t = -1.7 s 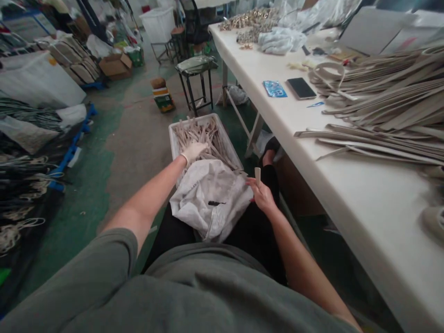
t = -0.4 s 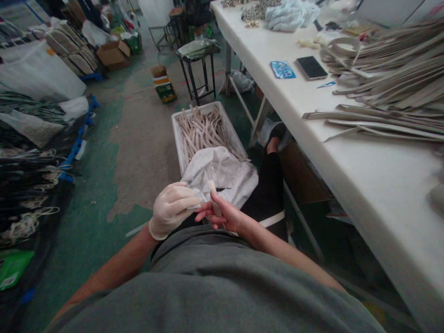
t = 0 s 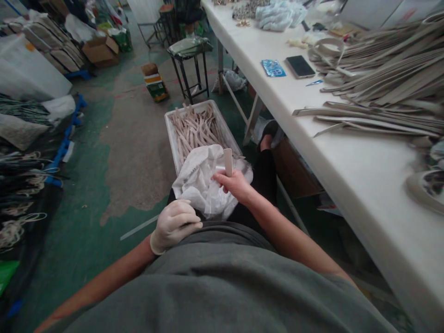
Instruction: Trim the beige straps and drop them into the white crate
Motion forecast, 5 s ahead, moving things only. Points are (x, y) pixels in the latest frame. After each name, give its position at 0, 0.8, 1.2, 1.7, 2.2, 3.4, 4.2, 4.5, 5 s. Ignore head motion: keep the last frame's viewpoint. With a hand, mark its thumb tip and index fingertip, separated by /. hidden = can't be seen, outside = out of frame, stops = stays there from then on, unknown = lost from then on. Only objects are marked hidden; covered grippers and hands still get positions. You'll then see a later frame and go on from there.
beige strap: (228, 165) (222, 175) (226, 171) (232, 200) (232, 196) (226, 198) (192, 187) (155, 194) (184, 203)
clear plastic sleeve: hidden hidden hidden (211, 176) (216, 184) (211, 176) (165, 167) (47, 182) (155, 204)
left hand: (198, 220)/(199, 218) (220, 207)/(220, 206) (224, 206)/(223, 210) (220, 181)/(218, 186) (220, 182)/(218, 185) (217, 178)/(214, 183) (176, 180)/(179, 181) (115, 188)/(113, 188) (172, 202)/(171, 202)
right hand: (210, 178)/(212, 183) (215, 183)/(218, 188) (218, 177)/(221, 184) (222, 206)/(227, 223) (221, 202)/(224, 219) (217, 203)/(221, 219) (196, 195)/(196, 204) (167, 198)/(171, 208) (185, 203)/(195, 211)

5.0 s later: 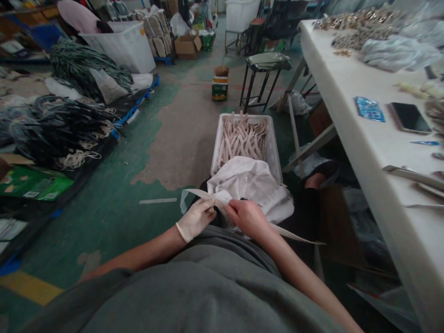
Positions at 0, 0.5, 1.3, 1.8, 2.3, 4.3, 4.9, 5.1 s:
beige strap: (223, 205) (229, 203) (235, 205) (237, 210) (241, 218) (273, 162) hidden hidden
clear plastic sleeve: (198, 193) (196, 194) (217, 194) (226, 202) (226, 198) (269, 158) hidden hidden
white woven sack: (250, 189) (250, 189) (250, 189) (250, 189) (250, 189) (250, 189) (243, 194) (243, 194)
left hand: (214, 199)/(210, 198) (223, 197)/(220, 198) (231, 202)/(228, 202) (244, 217)/(242, 216) (208, 161)/(209, 158) unknown
right hand: (225, 206)/(232, 219) (232, 206)/(238, 217) (242, 212)/(245, 223) (242, 210)/(243, 218) (325, 284)/(310, 269) (300, 182)/(299, 181) (249, 228)/(250, 226) (246, 229)/(247, 224)

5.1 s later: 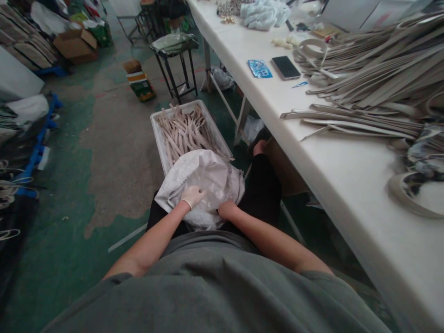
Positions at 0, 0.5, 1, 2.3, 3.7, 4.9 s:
clear plastic sleeve: hidden hidden (188, 177) (211, 174) (193, 188) (209, 187)
bunch of beige straps: hidden hidden hidden hidden (342, 115) (335, 139)
left hand: (209, 193)/(202, 196) (201, 181)/(202, 183) (183, 172)/(183, 157) (207, 198)/(212, 202) (196, 197)/(191, 196) (211, 198)/(211, 195)
right hand: (217, 216)/(217, 210) (217, 216)/(217, 212) (208, 195)/(205, 186) (217, 137)/(211, 142) (330, 121)/(326, 119) (330, 129)/(319, 127)

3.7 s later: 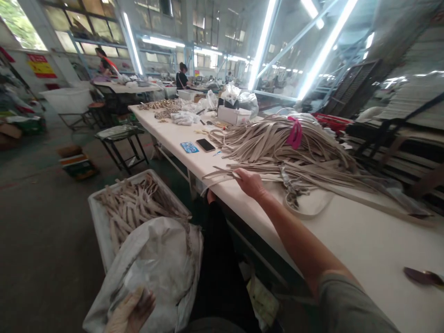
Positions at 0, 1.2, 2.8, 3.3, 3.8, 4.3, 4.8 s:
clear plastic sleeve: (142, 277) (163, 265) (127, 275) (150, 284) (152, 283) (132, 270) (109, 266)
bunch of beige straps: (239, 172) (242, 187) (262, 289) (177, 285) (176, 279) (183, 275) (161, 271)
beige strap: hidden hidden hidden hidden hidden (159, 274) (135, 276)
left hand: (147, 291)/(140, 292) (168, 280)/(167, 276) (127, 273)/(125, 277) (147, 276)/(150, 276) (155, 276)/(159, 276) (138, 266)/(138, 271) (134, 279)/(141, 279)
right hand: (235, 177)/(234, 176) (237, 182)/(231, 182) (218, 281)/(220, 273) (163, 291)/(169, 289) (166, 283)/(169, 283) (171, 279)/(179, 291) (152, 284)/(163, 295)

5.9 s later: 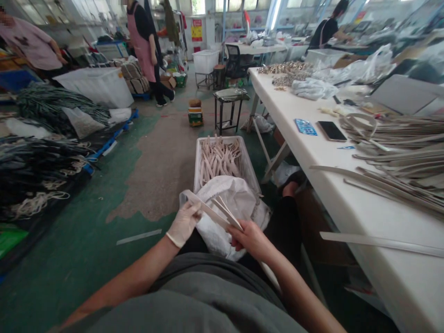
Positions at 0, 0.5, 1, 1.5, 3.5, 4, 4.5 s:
clear plastic sleeve: (187, 197) (195, 203) (197, 206) (198, 209) (238, 164) hidden hidden
bunch of beige straps: (237, 227) (246, 226) (248, 245) (270, 229) (286, 203) (311, 232) (354, 284)
beige strap: (216, 217) (227, 221) (225, 234) (208, 239) (240, 170) hidden hidden
left hand: (205, 207)/(201, 204) (218, 211)/(214, 209) unknown
right hand: (226, 226)/(229, 236) (233, 225)/(231, 228) (236, 243)/(241, 257) (258, 233)/(250, 224) (275, 198)/(271, 196) unknown

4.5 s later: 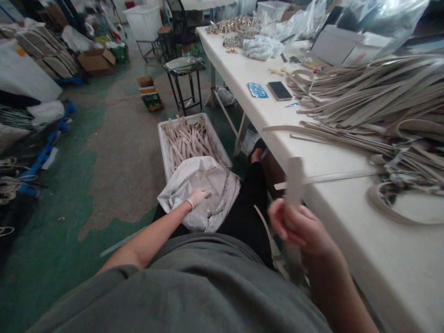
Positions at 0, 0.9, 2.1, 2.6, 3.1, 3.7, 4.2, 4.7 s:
bunch of beige straps: (294, 217) (218, 186) (241, 152) (226, 166) (209, 181) (205, 197) stops
clear plastic sleeve: hidden (198, 182) (205, 172) (168, 177) (131, 183) (164, 185) (164, 186) (158, 189)
left hand: (211, 189)/(210, 196) (199, 186)/(202, 172) (171, 206)/(178, 203) (160, 192)/(163, 195) (139, 176)/(139, 182) (166, 174)/(167, 178) (168, 180)/(170, 183) (168, 181)/(170, 185)
right hand: (251, 192)/(243, 193) (199, 193)/(203, 187) (229, 144)/(234, 143) unknown

